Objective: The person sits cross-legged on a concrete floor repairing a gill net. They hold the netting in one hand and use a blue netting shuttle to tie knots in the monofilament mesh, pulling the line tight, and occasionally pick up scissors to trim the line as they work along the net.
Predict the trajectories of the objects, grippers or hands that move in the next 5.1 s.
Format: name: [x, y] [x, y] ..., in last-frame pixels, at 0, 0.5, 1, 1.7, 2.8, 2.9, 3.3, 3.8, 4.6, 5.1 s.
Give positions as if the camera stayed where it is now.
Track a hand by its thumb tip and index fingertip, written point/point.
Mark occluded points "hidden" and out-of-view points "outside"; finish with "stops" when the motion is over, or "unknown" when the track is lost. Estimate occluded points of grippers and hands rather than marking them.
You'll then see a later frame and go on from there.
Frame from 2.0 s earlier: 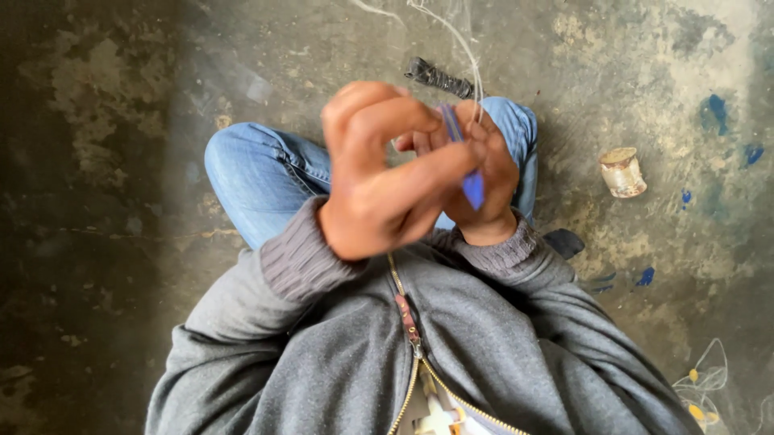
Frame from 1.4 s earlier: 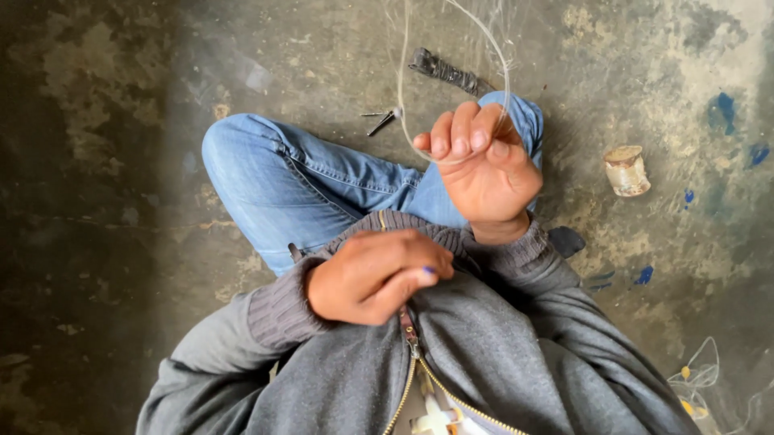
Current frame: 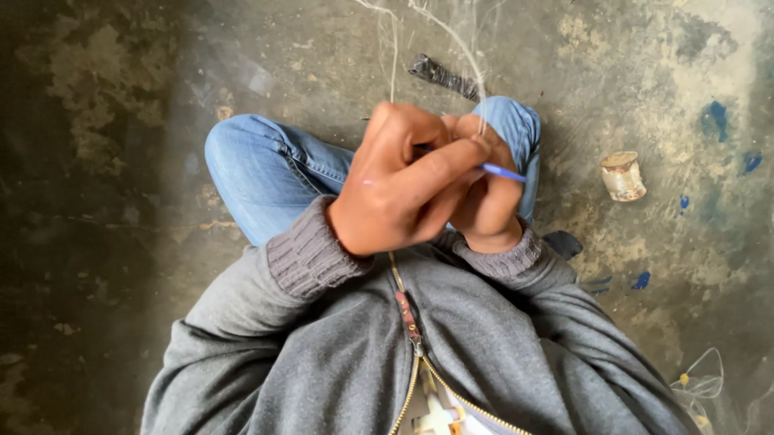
blue netting shuttle: [493, 170] [402, 221] [439, 205] [436, 138] [372, 118] [379, 139] [373, 141] [376, 173] [488, 109] [476, 184]
monofilament gill net: [474, 66] [497, 66] [518, 77] [522, 72] [559, 38] [565, 31] [535, 40] [602, 38] [576, 54] [544, 44]
left hand: [464, 169]/[475, 152] [409, 236]/[423, 234] [442, 188]/[455, 187] [431, 149]/[428, 121] [362, 116]/[377, 112] [370, 140]/[385, 133] [369, 141]/[383, 137] [373, 189]/[386, 168] [471, 112]/[470, 99] [480, 224]/[483, 231]
right hand: [470, 139]/[460, 147] [484, 136]/[468, 146] [495, 147]/[479, 149] [503, 162]/[487, 168] [574, 105]/[568, 93] [578, 105]/[582, 83] [558, 103]/[551, 102] [601, 108]/[592, 95] [564, 148]/[541, 147] [536, 120]/[519, 123]

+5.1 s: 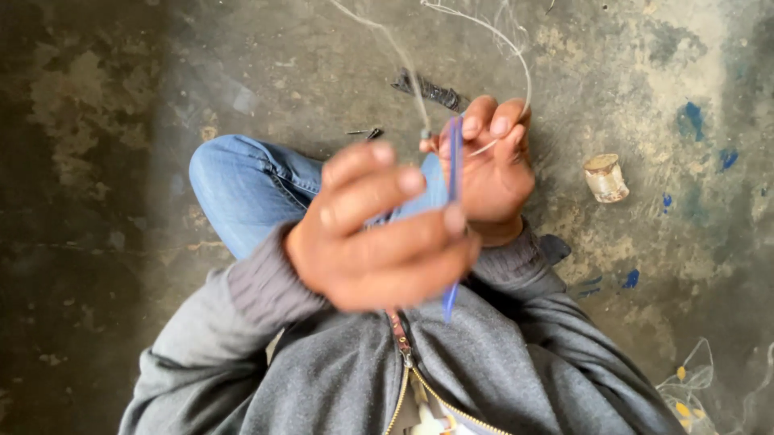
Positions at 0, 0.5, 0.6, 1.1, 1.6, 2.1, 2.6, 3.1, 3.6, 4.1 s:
blue netting shuttle: [455, 199] [381, 364] [320, 357] [474, 302] [438, 150] [443, 250] [370, 182] [415, 241] [417, 248] [417, 251]
monofilament gill net: [518, 58] [517, 57] [525, 56] [485, 67] [490, 69] [489, 61] [490, 62] [488, 62] [485, 66] [478, 69]
left hand: [461, 239]/[463, 246] [387, 346]/[389, 341] [347, 372]/[341, 371] [459, 296]/[482, 289] [410, 143]/[431, 135] [426, 250]/[440, 227] [373, 198]/[373, 173] [414, 237]/[425, 225] [416, 243]/[428, 231] [416, 244]/[425, 233]
right hand: [514, 132]/[498, 134] [531, 114]/[514, 126] [537, 112]/[517, 125] [471, 177]/[473, 143] [489, 165]/[481, 159] [499, 129]/[480, 137] [495, 126]/[479, 133] [493, 130]/[479, 135] [489, 139]/[475, 140] [490, 140]/[474, 143]

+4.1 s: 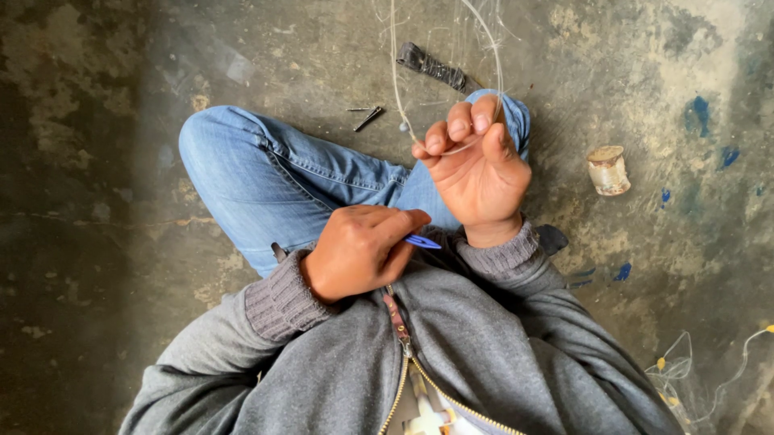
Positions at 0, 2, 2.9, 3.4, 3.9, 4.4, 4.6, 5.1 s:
blue netting shuttle: [418, 242] [384, 350] [477, 287] [432, 123] [506, 157] [139, 33] [292, 115] [446, 287]
monofilament gill net: [493, 51] [560, 58] [521, 57] [519, 49] [492, 49] [514, 52] [515, 52] [519, 57]
left hand: [417, 234]/[427, 224] [406, 338]/[428, 329] [459, 290]/[485, 262] [413, 121]/[412, 108] [483, 150]/[493, 128] [230, 68]/[230, 58] [304, 115]/[288, 94] [434, 277]/[469, 264]
right hand: [501, 128]/[483, 130] [640, 344]/[596, 325] [459, 175]/[486, 142] [528, 123]/[500, 146] [497, 132]/[485, 142] [531, 130]/[507, 146] [532, 133]/[511, 148] [484, 178]/[508, 162]

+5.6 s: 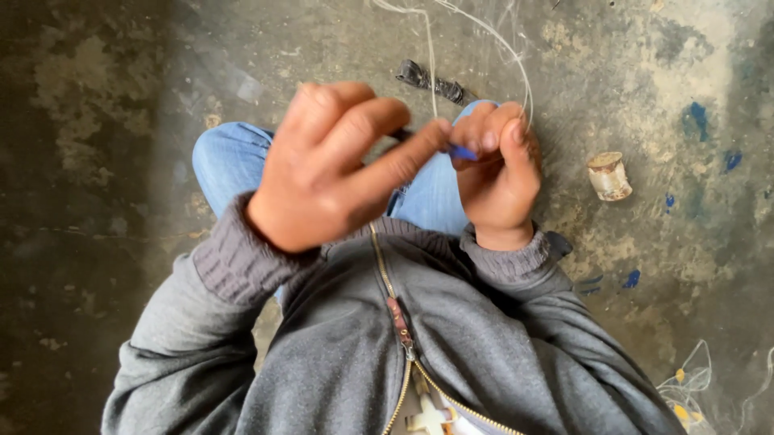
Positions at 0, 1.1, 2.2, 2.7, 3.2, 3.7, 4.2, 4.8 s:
blue netting shuttle: [450, 149] [304, 131] [300, 176] [457, 268] [433, 144] [486, 156] [183, 86] [377, 159]
monofilament gill net: [515, 60] [487, 60] [491, 60] [506, 61] [501, 62] [479, 61] [496, 58] [483, 66]
left hand: [416, 154]/[444, 130] [293, 133]/[301, 129] [305, 128]/[331, 132] [427, 218]/[470, 218] [405, 130]/[418, 123] [460, 149]/[472, 135] [206, 84]/[198, 78] [388, 178]/[409, 164]
right hand: [514, 126]/[492, 153] [494, 132]/[474, 151] [485, 126]/[474, 130] [451, 155]/[474, 127] [492, 134]/[479, 141] [465, 157]/[466, 149] [500, 133]/[486, 140] [488, 140]/[476, 148]

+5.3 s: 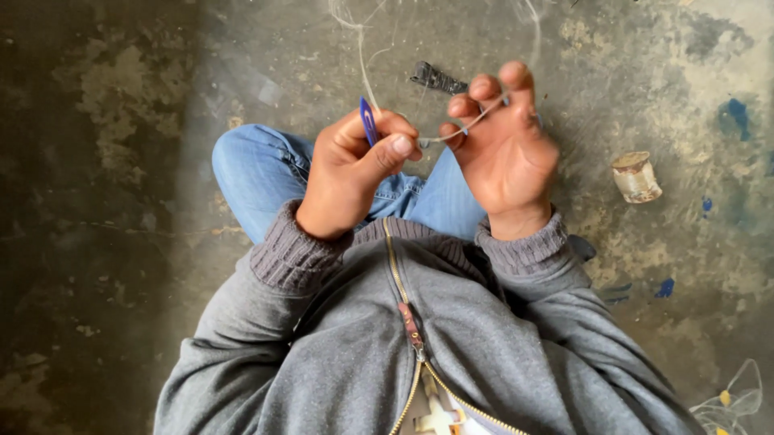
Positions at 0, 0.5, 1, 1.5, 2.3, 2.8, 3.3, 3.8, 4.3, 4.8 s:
blue netting shuttle: [369, 123] [353, 139] [398, 208] [407, 208] [386, 134] [421, 292] [394, 218] [391, 212] [389, 214] [332, 154]
monofilament gill net: [478, 117] [470, 48] [482, 55] [454, 59] [423, 58] [430, 58] [424, 60] [418, 62] [412, 65] [420, 64]
left hand: [410, 140]/[413, 136] [376, 148]/[386, 138] [409, 212]/[420, 203] [410, 211]/[424, 200] [376, 132]/[363, 113] [391, 294]/[430, 273] [402, 224]/[411, 204] [398, 218]/[406, 200] [394, 217]/[401, 204] [325, 165]/[329, 151]
right hand: [518, 108]/[502, 79] [451, 118]/[441, 119] [448, 125]/[455, 118] [424, 140]/[445, 114] [386, 142]/[413, 120] [395, 132]/[417, 117] [392, 134]/[413, 123] [387, 144]/[408, 127] [378, 151]/[399, 134] [382, 146]/[408, 128]

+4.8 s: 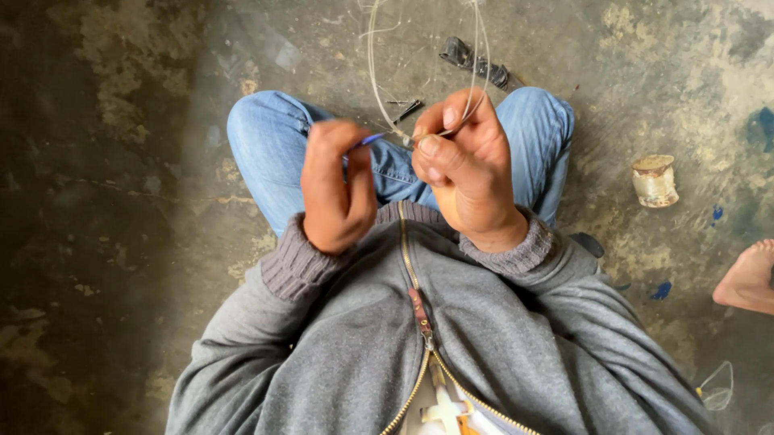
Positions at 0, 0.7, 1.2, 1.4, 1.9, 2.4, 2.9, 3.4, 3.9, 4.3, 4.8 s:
blue netting shuttle: [366, 141] [469, 269] [352, 240] [388, 149] [399, 144] [468, 270] [434, 224] [420, 141] [408, 240] [382, 142] [411, 147]
monofilament gill net: [478, 51] [469, 45] [481, 47] [490, 44] [488, 44] [482, 39] [502, 41] [469, 45] [475, 39] [492, 44] [495, 40]
left hand: [357, 152]/[364, 138] [473, 296]/[488, 296] [370, 249]/[375, 254] [363, 151]/[379, 133] [376, 140]/[384, 128] [455, 246]/[466, 250] [424, 230]/[443, 232] [420, 148]/[418, 123] [417, 262]/[430, 261] [371, 147]/[379, 110] [405, 150]/[400, 132]
right hand: [423, 138]/[452, 121] [416, 130]/[445, 122] [438, 126]/[455, 111] [440, 127]/[464, 118] [430, 133]/[455, 125] [434, 121]/[461, 117] [450, 116]/[481, 114] [413, 136]/[445, 139] [441, 118]/[462, 114] [444, 126]/[470, 125] [448, 128]/[473, 128]

